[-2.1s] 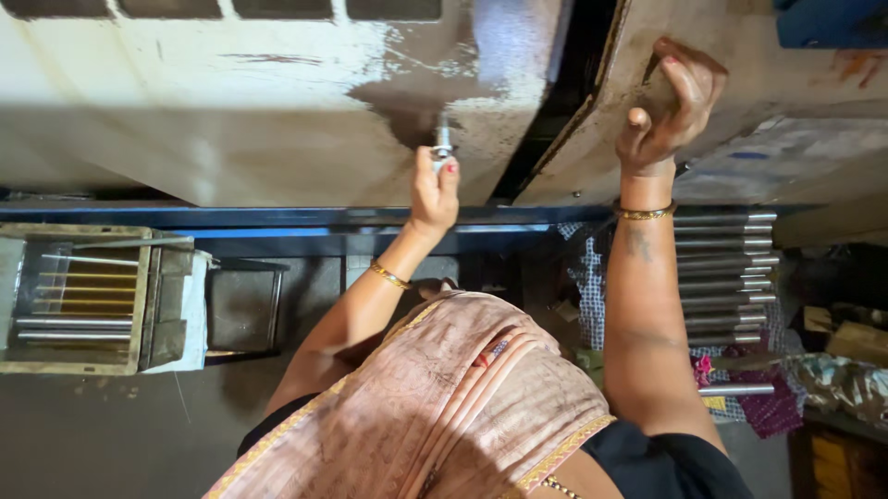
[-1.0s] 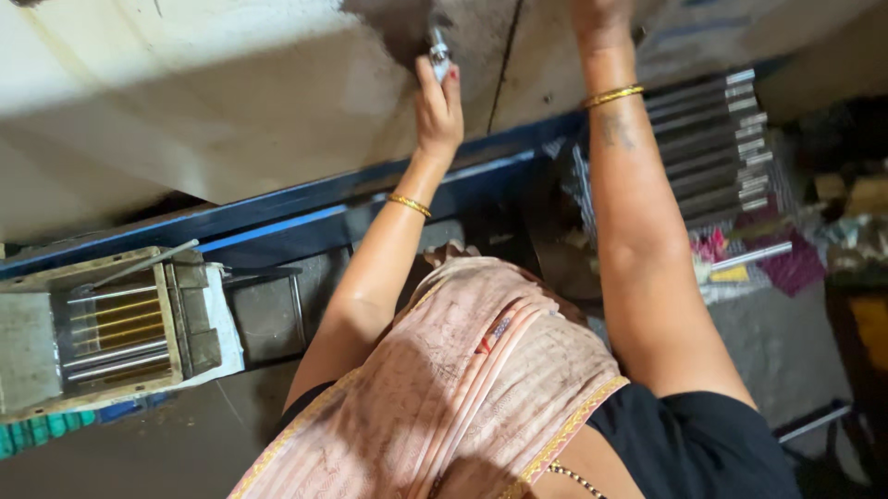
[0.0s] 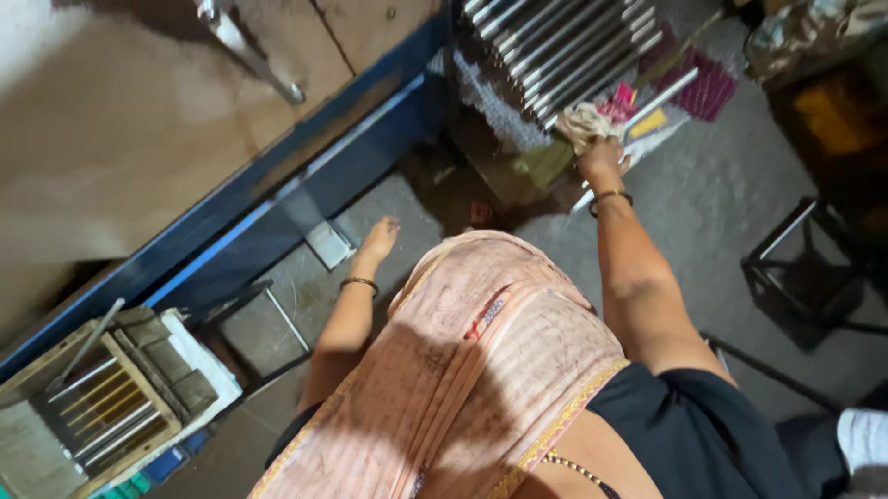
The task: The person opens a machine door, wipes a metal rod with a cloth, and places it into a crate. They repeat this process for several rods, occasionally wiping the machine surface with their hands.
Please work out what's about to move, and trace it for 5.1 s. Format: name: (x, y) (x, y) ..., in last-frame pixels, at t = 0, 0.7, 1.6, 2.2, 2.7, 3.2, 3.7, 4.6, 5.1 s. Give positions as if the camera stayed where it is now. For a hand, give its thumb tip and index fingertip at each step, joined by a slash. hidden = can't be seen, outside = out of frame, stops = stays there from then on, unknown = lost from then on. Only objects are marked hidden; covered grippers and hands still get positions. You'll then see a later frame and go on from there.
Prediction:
cream and pink patterned rag: (594, 119) (708, 3) (583, 52) (567, 48) (545, 58) (589, 55) outside outside outside
shiny hollow steel rod: (641, 116) (641, 116) (641, 116) (641, 127) (657, 126) (679, 24) outside (553, 51) (525, 9)
left hand: (406, 217)/(404, 209) (539, 131)/(540, 124) (524, 48)/(547, 44) (536, 39)/(563, 46) (527, 35)/(555, 39) (586, 41)/(613, 53) outside outside outside
right hand: (577, 145)/(583, 130) outside (514, 105)/(541, 36) (587, 141)/(635, 139) (616, 136)/(611, 139) (619, 124)/(628, 103) (575, 98)/(574, 93) (612, 137)/(581, 124) (633, 102)/(631, 61)

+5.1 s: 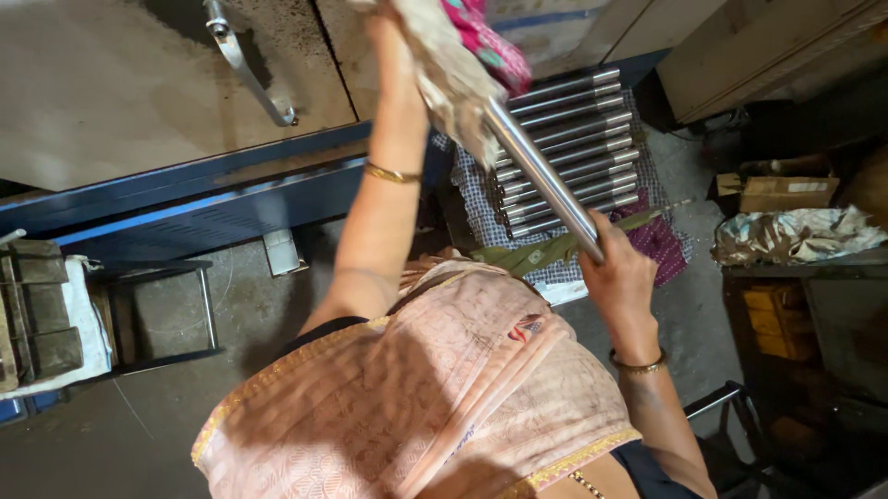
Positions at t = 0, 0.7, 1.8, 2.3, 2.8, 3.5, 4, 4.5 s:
cream and pink patterned rag: (458, 62) (563, 144) (568, 236) (574, 220) (564, 255) (535, 254) (570, 173) (535, 183)
shiny hollow steel rod: (506, 132) (539, 158) (588, 111) (490, 173) (458, 152) (467, 179) (511, 181) (497, 163)
cleaning stick with olive green cloth: (569, 243) (569, 243) (569, 243) (569, 243) (569, 243) (569, 243) (569, 243) (634, 220)
left hand: (420, 9)/outside (553, 120)/(539, 70) (582, 218)/(605, 155) (478, 117)/(473, 144) (417, 98)/(410, 126) (484, 165)/(466, 181) (508, 191)/(480, 204) (492, 176)/(467, 192)
right hand: (583, 244)/(589, 210) (667, 228)/(612, 195) (546, 257)/(567, 191) (527, 227)/(543, 202) (560, 268)/(549, 238) (511, 267)/(504, 239) (574, 173)/(590, 162) (603, 226)/(633, 230)

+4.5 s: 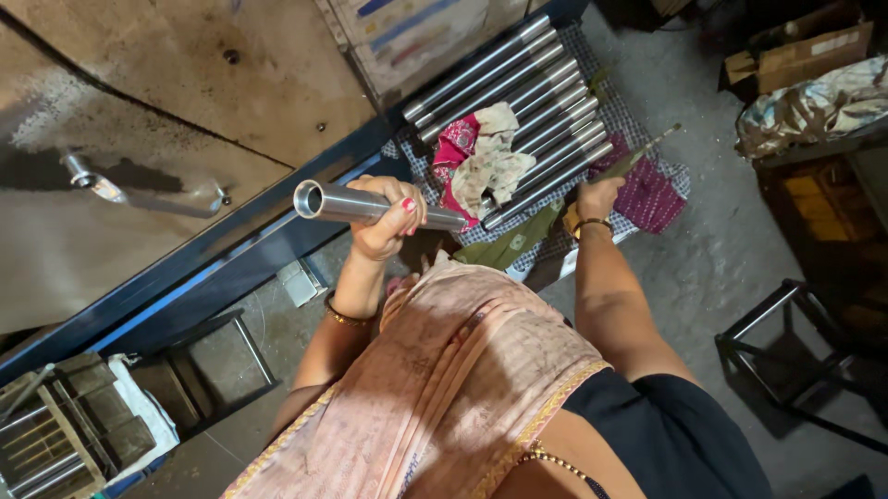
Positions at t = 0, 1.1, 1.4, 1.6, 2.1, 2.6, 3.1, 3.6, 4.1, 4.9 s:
shiny hollow steel rod: (386, 209) (468, 154) (458, 133) (464, 129) (500, 64) (561, 81) (572, 173) (584, 176) (341, 227) (370, 244)
cleaning stick with olive green cloth: (576, 198) (545, 253) (547, 280) (532, 249) (507, 231) (473, 263) (606, 158) (679, 145) (636, 239) (526, 217)
left hand: (410, 201)/(394, 221) (521, 136)/(513, 152) (517, 104)/(503, 120) (491, 43)/(498, 70) (549, 22)/(552, 49) (620, 81)/(598, 100) (595, 189)/(592, 185) (585, 185)/(580, 181) (357, 234)/(352, 228) (392, 251)/(384, 243)
right hand: (586, 174)/(620, 169) (586, 231)/(605, 169) (632, 194)/(628, 156) (575, 174)/(562, 159) (519, 175)/(512, 179) (625, 152)/(605, 158) (603, 150)/(597, 124) (726, 104)/(716, 100) (757, 190)/(733, 193) (522, 207)/(529, 166)

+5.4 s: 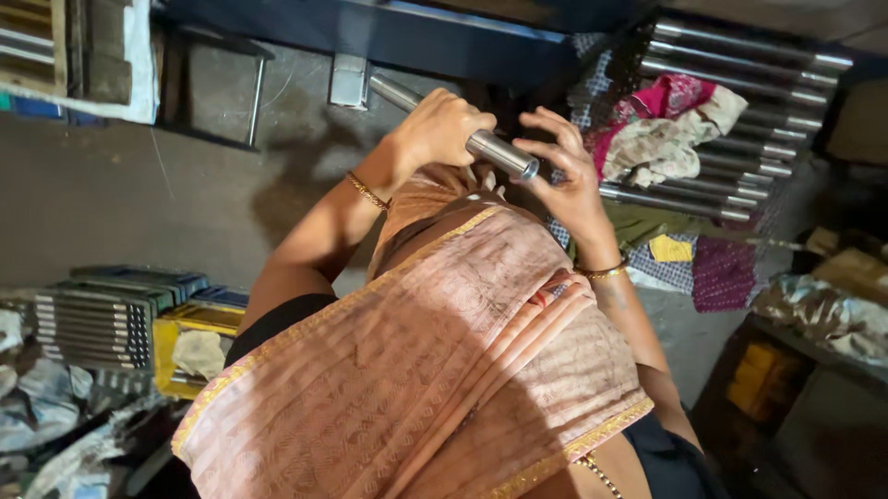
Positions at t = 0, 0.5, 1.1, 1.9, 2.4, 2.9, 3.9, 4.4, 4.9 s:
shiny hollow steel rod: (455, 128) (404, 171) (319, 204) (219, 166) (290, 175) (290, 197) (189, 109) (148, 83) outside
left hand: (477, 149)/(480, 135) (416, 184)/(410, 150) (371, 195)/(358, 171) (184, 133)/(195, 151) (264, 115)/(272, 128) (314, 146)/(337, 166) (81, 73)/(113, 91) outside/(7, 90) outside
right hand: (516, 174)/(515, 144) (414, 186)/(396, 171) (299, 228)/(271, 203) (370, 199)/(354, 138) (272, 232)/(263, 190) (232, 245)/(221, 206) (320, 159)/(315, 134) (266, 88)/(253, 69) (104, 5)/(121, 4)

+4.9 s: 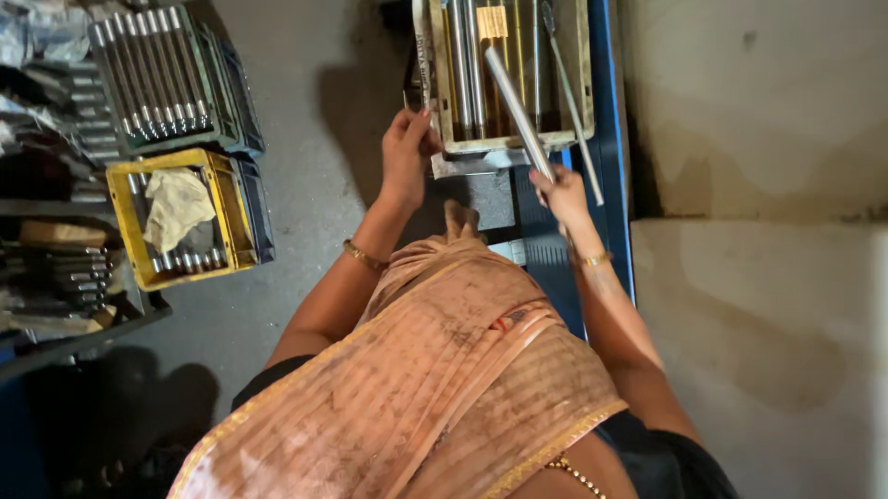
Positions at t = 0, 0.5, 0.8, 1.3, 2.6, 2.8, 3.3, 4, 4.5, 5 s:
shiny hollow steel rod: (527, 139) (502, 65) (492, 67) (486, 69) hidden hidden hidden hidden hidden hidden
left hand: (425, 113)/(423, 128) (400, 138)/(398, 156) (415, 143)/(411, 159) (426, 142)/(423, 157) (402, 197)/(394, 209) (440, 242)/(431, 253) (552, 352)/(532, 353) outside outside outside
right hand: (529, 170)/(533, 178) (494, 87)/(511, 94) (486, 127)/(506, 101) (498, 112)/(499, 97) (615, 294)/(625, 293) (620, 369)/(628, 370) outside outside outside outside

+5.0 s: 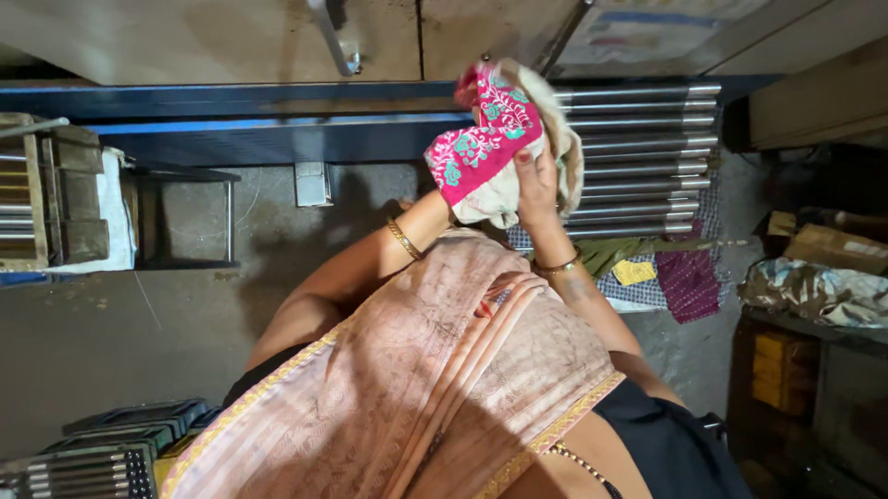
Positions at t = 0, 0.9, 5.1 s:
cream and pink patterned rag: (502, 146) (510, 170) (558, 202)
left hand: (526, 141)/(536, 112) (530, 150)/(548, 129) outside
right hand: (522, 150)/(517, 115) (539, 150)/(540, 109) unknown

